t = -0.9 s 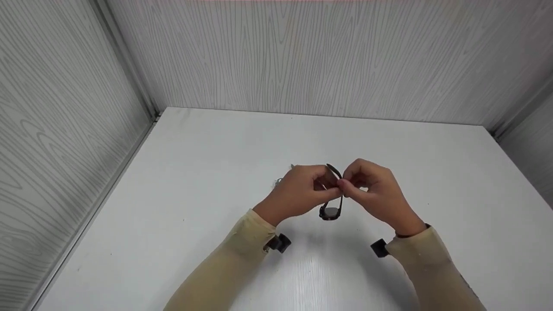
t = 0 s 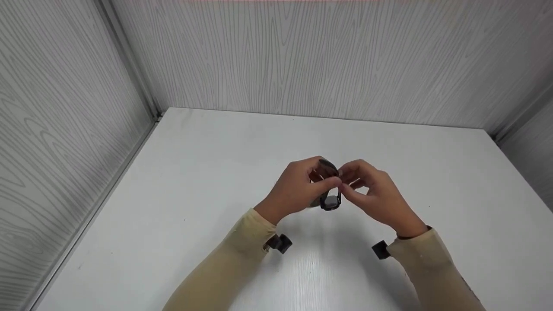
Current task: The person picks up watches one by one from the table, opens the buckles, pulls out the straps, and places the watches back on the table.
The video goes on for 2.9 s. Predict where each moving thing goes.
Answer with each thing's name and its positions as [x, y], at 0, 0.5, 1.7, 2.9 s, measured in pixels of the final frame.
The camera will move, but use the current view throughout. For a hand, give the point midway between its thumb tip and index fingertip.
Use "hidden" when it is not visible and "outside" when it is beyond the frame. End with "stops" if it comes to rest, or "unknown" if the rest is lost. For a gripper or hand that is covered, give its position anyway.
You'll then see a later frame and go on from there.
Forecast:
black strap wristwatch: [331, 196] [333, 197] [336, 195] [344, 189]
right hand: [334, 177] [336, 179] [337, 181] [349, 170]

